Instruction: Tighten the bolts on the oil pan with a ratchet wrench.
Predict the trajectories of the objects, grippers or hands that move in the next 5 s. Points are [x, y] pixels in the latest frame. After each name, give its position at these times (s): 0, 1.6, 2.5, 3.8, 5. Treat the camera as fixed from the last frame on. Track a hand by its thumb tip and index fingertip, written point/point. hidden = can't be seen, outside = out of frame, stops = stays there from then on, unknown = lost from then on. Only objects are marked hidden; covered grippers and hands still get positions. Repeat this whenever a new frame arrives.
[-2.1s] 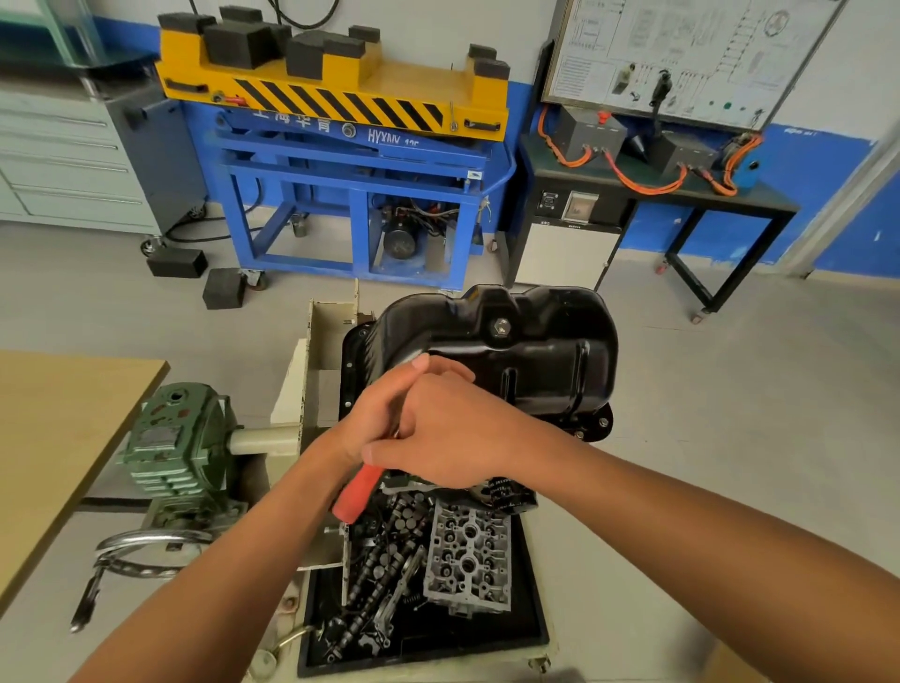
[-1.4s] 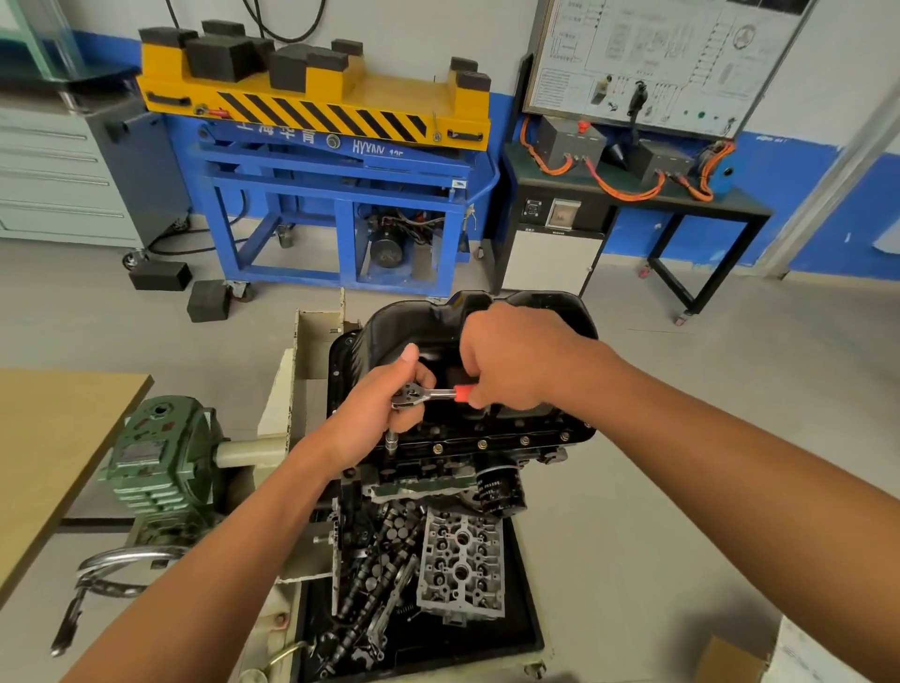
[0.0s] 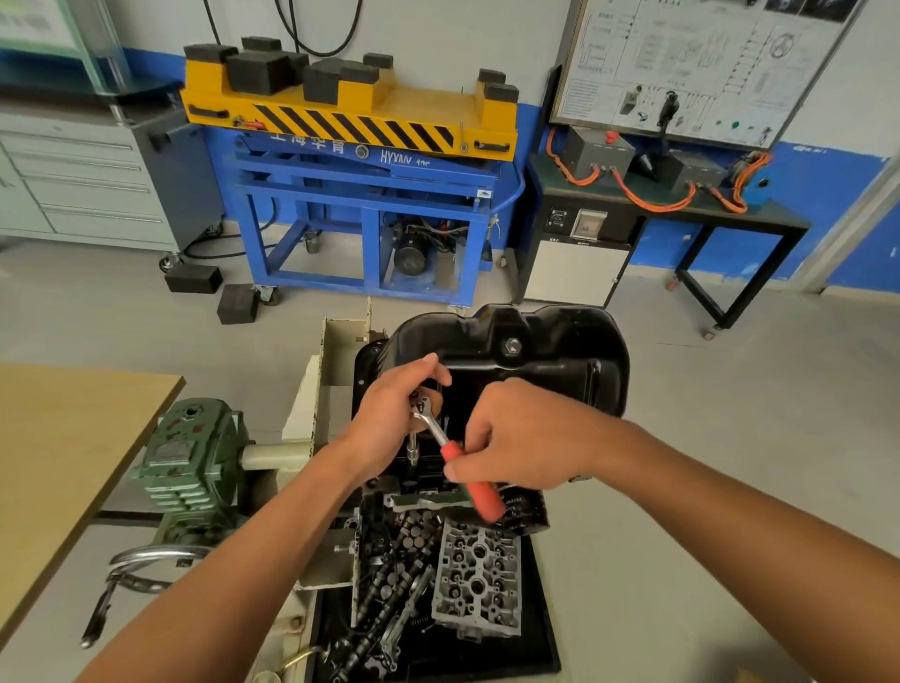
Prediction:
ratchet wrench with red handle: [449, 448] [416, 463] [471, 382] [460, 433] [380, 457]
left hand: [433, 355]/[452, 387] [450, 373]/[466, 387] [441, 366]/[467, 363] [433, 353]/[465, 400] [426, 367]/[452, 385]
right hand: [446, 460]/[492, 483] [383, 496]/[456, 525] [491, 374]/[495, 379] [458, 437]/[473, 444] [385, 426]/[400, 461]

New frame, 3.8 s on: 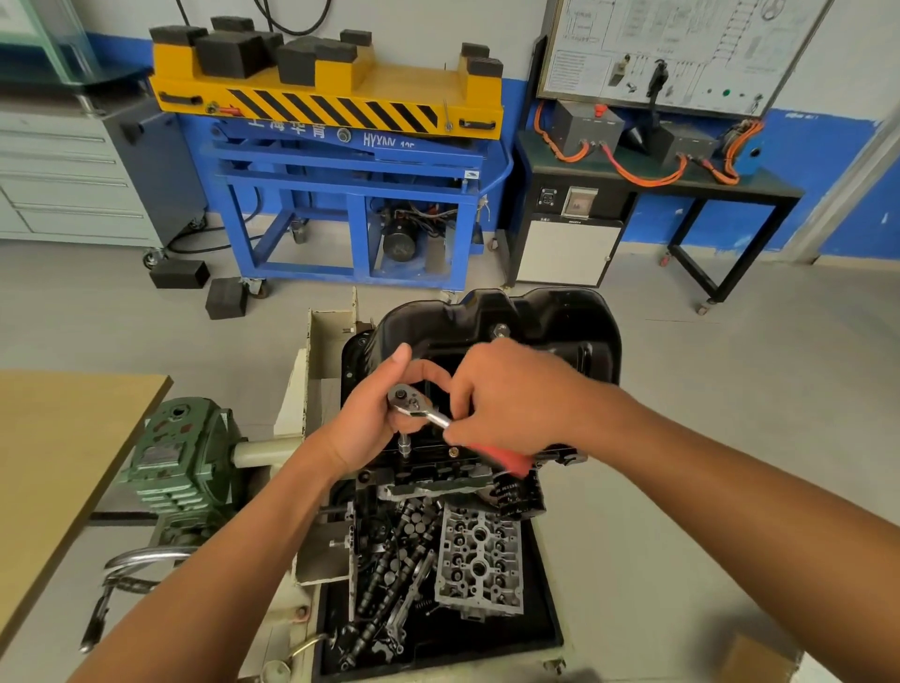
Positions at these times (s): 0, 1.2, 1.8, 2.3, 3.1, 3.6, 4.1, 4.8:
ratchet wrench with red handle: [449, 425] [367, 454] [438, 401] [430, 394] [375, 459] [369, 458] [440, 452] [461, 389]
left hand: [416, 344]/[453, 391] [411, 358]/[439, 376] [436, 367]/[444, 403] [426, 342]/[464, 381] [401, 325]/[461, 341] [388, 324]/[461, 384] [415, 339]/[457, 394] [432, 359]/[464, 362]
right hand: [446, 429]/[462, 436] [371, 422]/[388, 457] [454, 386]/[458, 392] [434, 397]/[425, 380] [378, 432]/[401, 453] [410, 438]/[442, 462] [425, 463]/[439, 465] [457, 390]/[481, 406]

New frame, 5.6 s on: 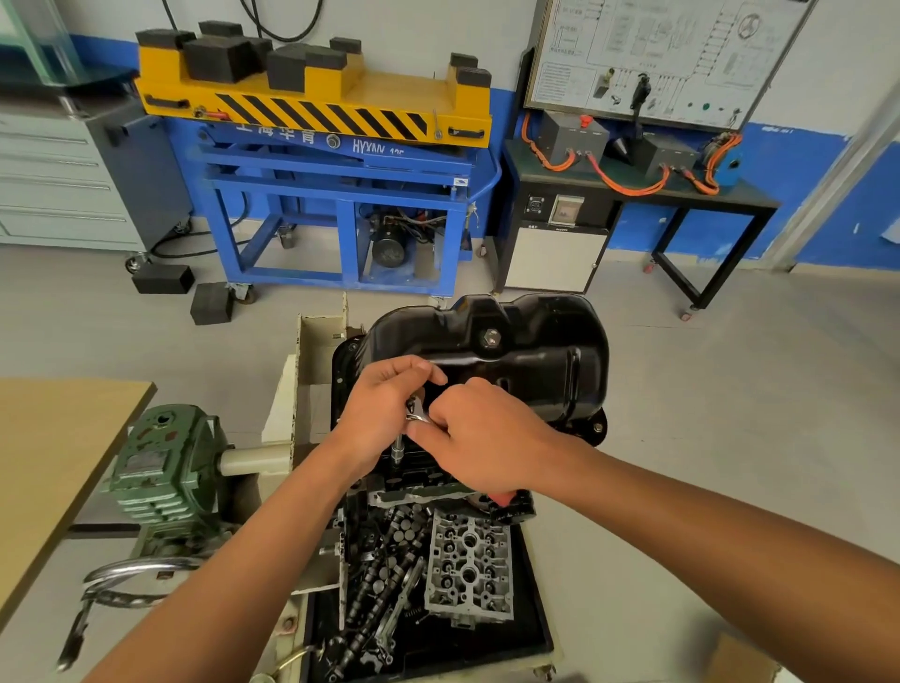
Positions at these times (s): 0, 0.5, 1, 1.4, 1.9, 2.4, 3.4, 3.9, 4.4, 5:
ratchet wrench with red handle: [427, 421] [422, 397] [430, 405] [444, 410] [420, 386] [417, 394] [357, 432] [417, 382] [406, 383] [357, 436]
left hand: [423, 367]/[446, 385] [425, 364]/[454, 369] [427, 370]/[445, 363] [426, 370]/[448, 377] [379, 337]/[403, 352] [374, 352]/[399, 362] [373, 342]/[393, 358] [379, 359]/[410, 354] [377, 358]/[403, 346] [378, 345]/[407, 370]
right hand: [407, 419]/[456, 448] [436, 383]/[422, 377] [434, 396]/[447, 403] [424, 406]/[447, 423] [403, 389]/[415, 403] [407, 397]/[414, 407] [315, 462]/[361, 475] [433, 393]/[447, 353] [460, 382]/[460, 363] [319, 502]/[362, 498]

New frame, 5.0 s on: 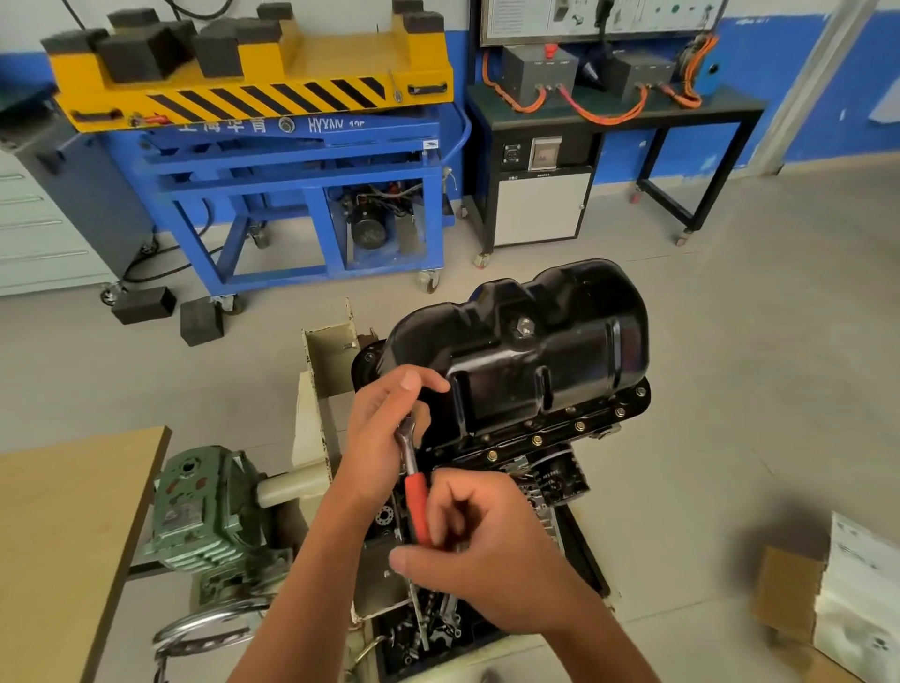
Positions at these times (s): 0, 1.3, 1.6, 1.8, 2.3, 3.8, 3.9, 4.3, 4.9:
ratchet wrench with red handle: [413, 476] [445, 392] [459, 430] [432, 461] [382, 485] [438, 398] [448, 414] [408, 508] [448, 426]
left hand: [411, 367]/[446, 386] [408, 371]/[440, 357] [400, 366]/[438, 354] [386, 361]/[430, 354] [377, 370]/[421, 363] [352, 384]/[392, 427] [362, 376]/[400, 427] [415, 389]/[411, 407] [395, 396]/[390, 444]
right hand: [393, 561]/[439, 549] [477, 391]/[476, 363] [482, 452]/[519, 444] [438, 506]/[481, 500] [351, 519]/[411, 523] [464, 400]/[483, 394] [467, 426]/[506, 415] [370, 503]/[442, 508] [457, 440]/[485, 429]

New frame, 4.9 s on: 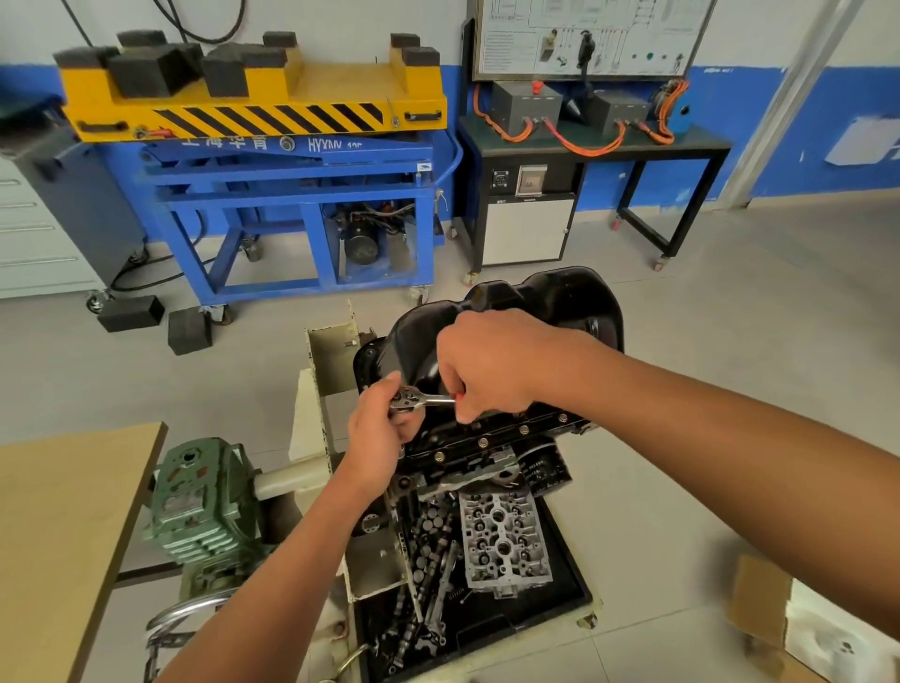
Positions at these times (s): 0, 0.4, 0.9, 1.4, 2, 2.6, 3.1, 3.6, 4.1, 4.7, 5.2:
ratchet wrench with red handle: [447, 401] [410, 387] [428, 402] [374, 437] [454, 422] [393, 346] [430, 337] [406, 446] [392, 394] [362, 366] [426, 468]
left hand: [401, 374]/[395, 418] [409, 370]/[396, 431] [414, 366]/[397, 418] [383, 386]/[394, 398] [411, 405]/[413, 420] [407, 421]/[418, 422] [408, 424]/[415, 424] [394, 418]/[398, 431] [408, 416]/[408, 428] [409, 426]/[411, 436] [404, 423]/[393, 452]
right hand: [456, 414]/[480, 402] [424, 345]/[411, 354] [421, 396]/[461, 391] [372, 399]/[403, 431] [422, 406]/[439, 395] [404, 409]/[400, 403] [400, 413]/[399, 400] [368, 379]/[416, 401] [400, 402]/[419, 387] [400, 409]/[387, 412] [369, 421]/[418, 406]

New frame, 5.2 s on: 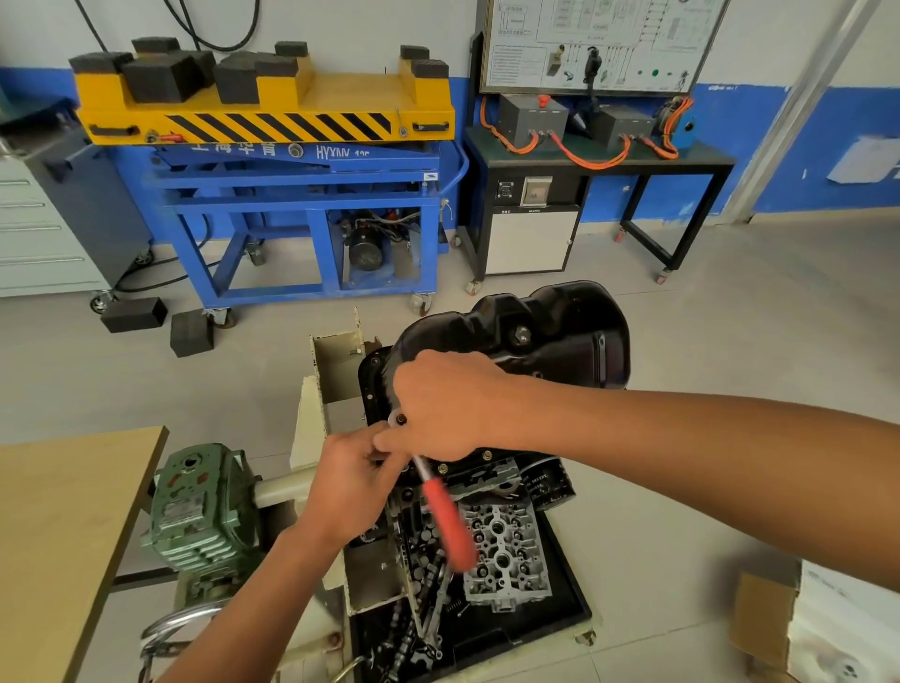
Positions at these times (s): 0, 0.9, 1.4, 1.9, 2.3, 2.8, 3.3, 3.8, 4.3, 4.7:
ratchet wrench with red handle: [432, 482] [370, 379] [394, 417] [407, 472] [412, 386] [392, 421] [415, 476] [369, 369] [467, 438] [430, 462]
left hand: [410, 434]/[397, 464] [417, 443]/[396, 475] [411, 426]/[411, 457] [393, 438]/[403, 467] [419, 433]/[406, 455] [417, 430]/[421, 446] [399, 437]/[399, 463] [412, 433]/[423, 441] [416, 425]/[408, 455] [403, 428]/[392, 459]
right hand: [375, 433]/[425, 419] [401, 426]/[399, 430] [394, 428]/[419, 408] [377, 406]/[418, 410] [424, 404]/[423, 411] [405, 419]/[408, 402] [376, 430]/[419, 411] [414, 421]/[405, 418] [396, 421]/[423, 404] [386, 428]/[416, 403]

